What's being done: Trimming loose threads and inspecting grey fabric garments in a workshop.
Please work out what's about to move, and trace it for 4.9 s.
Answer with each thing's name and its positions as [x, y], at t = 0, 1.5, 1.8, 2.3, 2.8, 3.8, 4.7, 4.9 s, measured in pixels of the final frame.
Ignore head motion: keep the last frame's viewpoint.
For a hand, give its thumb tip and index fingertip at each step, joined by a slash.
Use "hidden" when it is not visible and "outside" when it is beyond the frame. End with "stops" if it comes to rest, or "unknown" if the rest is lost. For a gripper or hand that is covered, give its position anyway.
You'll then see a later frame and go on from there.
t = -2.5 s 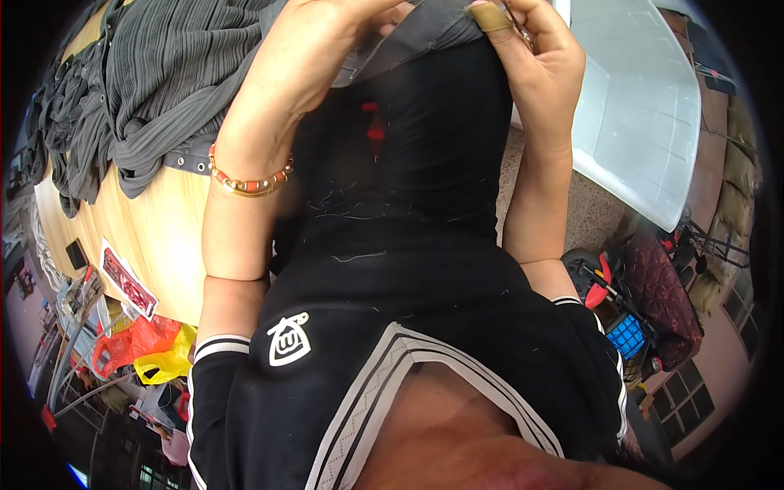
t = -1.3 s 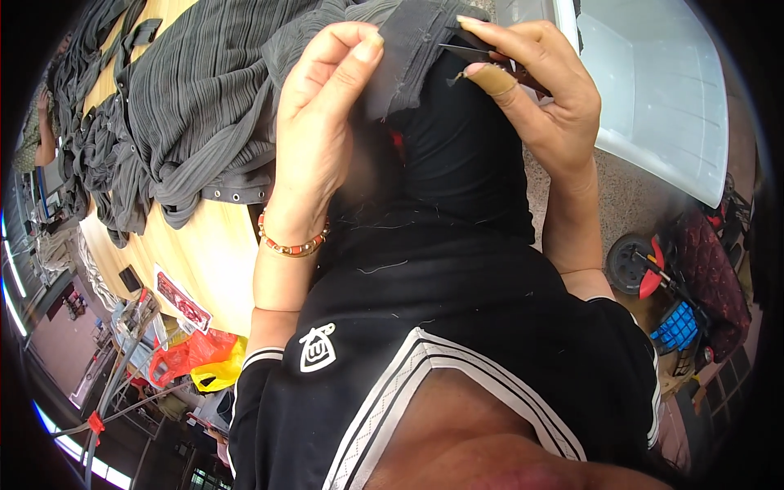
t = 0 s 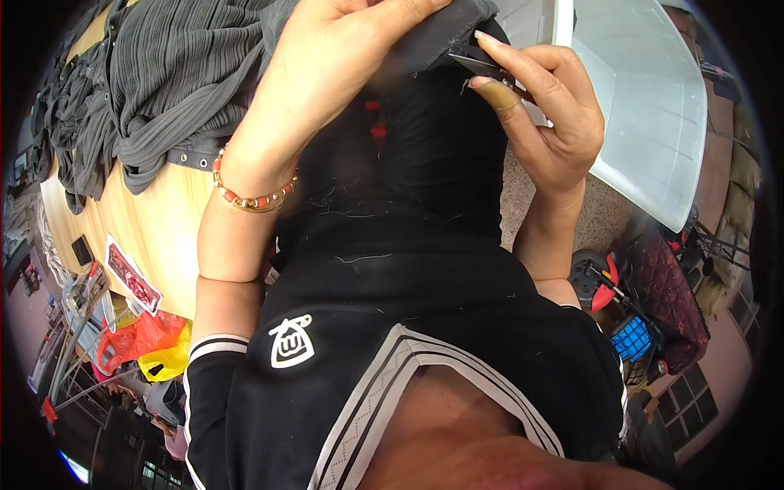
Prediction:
grey ribbed garment: [429, 37] [458, 60] [443, 73] [446, 70] [449, 72] [453, 46] [460, 80] [451, 68]
small thread snips: [495, 73] [525, 93] [504, 104] [506, 98] [508, 93] [563, 49] [633, 68] [568, 63]
left hand: outside [447, 37]/[464, 34] [450, 29]/[467, 21] [450, 25]/[462, 11] [455, 31]/[465, 17] [424, 68]/[433, 45] [417, 84]/[432, 74] [400, 68]/[421, 53]
right hand: [471, 84]/[483, 42] [491, 102]/[517, 53] [479, 121]/[506, 75] [490, 106]/[511, 67] [491, 101]/[514, 60] [508, 12]/[505, 23] [592, 25]/[580, 38] [554, 44]/[556, 45]

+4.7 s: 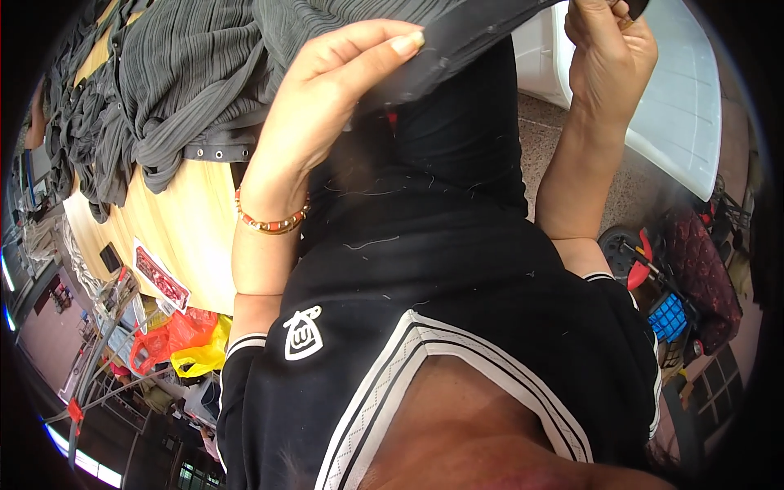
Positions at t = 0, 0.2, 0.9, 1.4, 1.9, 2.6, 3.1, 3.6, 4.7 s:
grey ribbed garment: [453, 39] [444, 30] [419, 43] [438, 12] outside outside outside outside outside
small thread snips: [625, 7] [561, 12] [508, 34] outside outside [493, 17] [492, 20] [486, 13] [488, 31]
left hand: [409, 47]/[426, 38] [390, 35]/[411, 20] [406, 13]/outside [393, 52]/[390, 29] outside [429, 11]/outside [421, 3]/outside [430, 15]/[420, 11] [400, 50]/[382, 44]
right hand: outside outside [474, 44]/[464, 3] outside outside [482, 33]/outside [478, 33]/outside [480, 29]/outside [466, 47]/outside

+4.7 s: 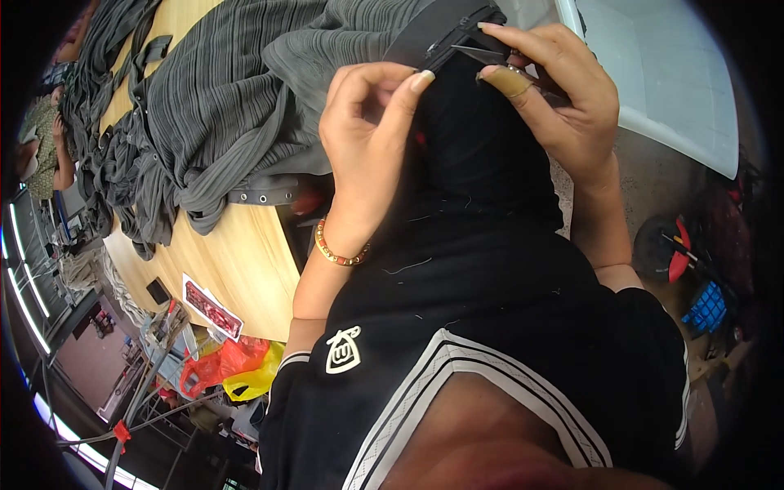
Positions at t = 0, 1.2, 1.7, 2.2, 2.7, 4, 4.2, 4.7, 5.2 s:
grey ribbed garment: [410, 34] [406, 45] [405, 40] [399, 51] [410, 63] [475, 18] [467, 14] [457, 13] [449, 5]
small thread snips: [505, 60] [491, 79] [477, 71] [481, 49] [565, 13] [540, 63] [518, 63] [512, 65] [509, 58]
left hand: [424, 85]/[406, 81] [441, 94]/[425, 87] [447, 100]/[433, 90] [403, 99]/[391, 97] [353, 95]/[363, 93] [449, 40]/[448, 37] [450, 39]/[442, 34] [452, 42]/[442, 41] [448, 51]/[439, 46]
right hand: [487, 78]/[482, 31] [482, 87]/[477, 50] [479, 79]/[465, 42] [480, 60]/[469, 24] [532, 17]/[540, 23] [518, 75]/[526, 35] [506, 75]/[511, 34] [502, 76]/[507, 34] [492, 67]/[498, 25]

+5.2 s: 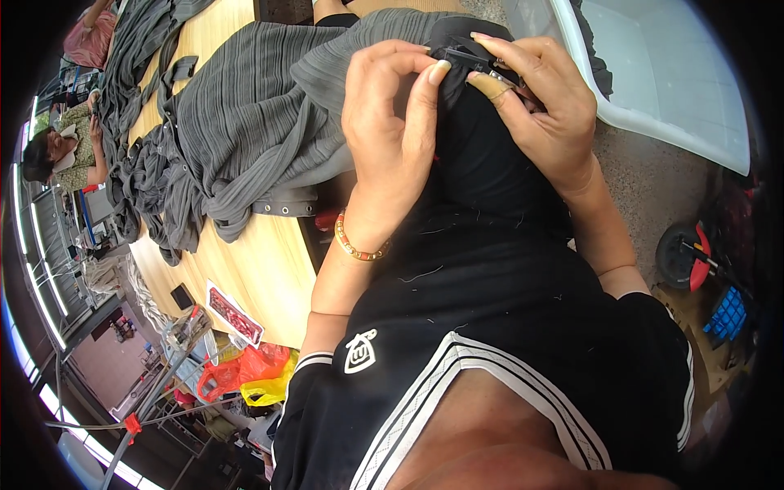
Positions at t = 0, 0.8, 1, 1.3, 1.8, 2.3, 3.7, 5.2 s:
grey ribbed garment: [435, 27] [433, 41] [430, 65] [426, 88] [422, 83] [415, 87] [406, 98] [421, 94]
small thread snips: [495, 70] [491, 62] [494, 58] [463, 71] [468, 65] [462, 71] [467, 64] [491, 50]
left hand: [438, 69]/[429, 66] [425, 70]/[419, 68] [397, 64]/[400, 59] [401, 64]/[402, 60] [383, 68]/[384, 60] [384, 83]/[383, 77] [379, 76]/[390, 72] [389, 101]/[401, 88]
right hand: [482, 80]/[480, 41] [483, 77]/[477, 44] [485, 76]/[473, 37] [467, 85]/[443, 49] [477, 79]/[447, 48] [476, 81]/[441, 49] [475, 84]/[437, 52] [487, 73]/[466, 40]

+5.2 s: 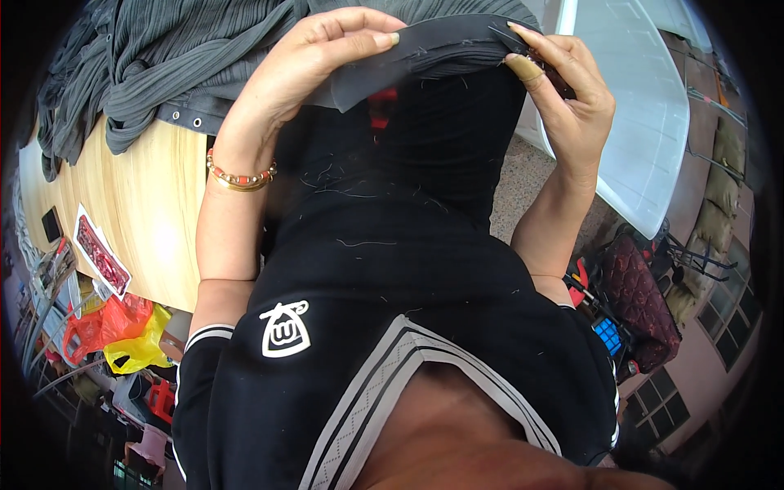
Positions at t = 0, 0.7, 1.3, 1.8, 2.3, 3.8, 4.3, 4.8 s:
grey ribbed garment: [429, 49] [411, 36] [408, 32] [407, 34] [410, 34] [426, 33] [406, 55] [397, 50]
small thread snips: [527, 51] [473, 74] [469, 68] [472, 63] [471, 61] [479, 67] [514, 62] [495, 66]
left hand: [390, 40]/[402, 35] [374, 27]/[390, 21] [376, 22]/[390, 15] [379, 20]/[394, 15] [384, 21]/[396, 15] [399, 28]/[410, 17] [384, 38]/[402, 29] [356, 34]/[372, 29]
right hand: [507, 65]/[512, 31] [462, 87]/[470, 42] [459, 82]/[464, 39] [463, 78]/[471, 36] [467, 77]/[471, 34] [466, 82]/[467, 43] [487, 63]/[490, 48] [457, 74]/[477, 20]

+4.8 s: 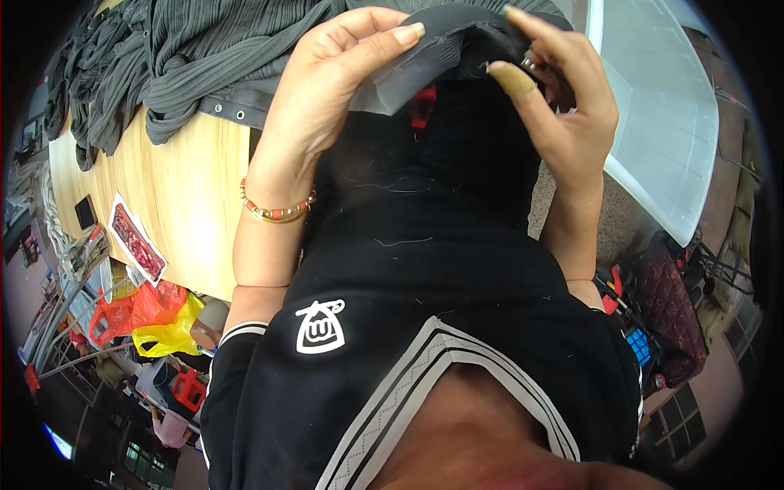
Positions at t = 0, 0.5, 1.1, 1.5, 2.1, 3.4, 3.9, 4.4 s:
grey ribbed garment: [435, 47] [443, 45] [447, 47] [446, 46] [462, 40] [449, 23] [453, 28] [455, 28]
small thread snips: [529, 61] [497, 69] [499, 66] [500, 63] [507, 61] [483, 76] stops
left hand: [395, 31]/[409, 27] [426, 31]/[438, 19] [427, 29]/[436, 14] [426, 30]/[434, 13] [441, 31]/[438, 9] [413, 25]/outside [418, 29]/outside unknown
right hand: [493, 70]/[509, 17] [482, 82]/[493, 33] [478, 81]/[492, 30] [480, 80]/[494, 29] [486, 76]/[506, 29] [472, 98]/[476, 48] stops

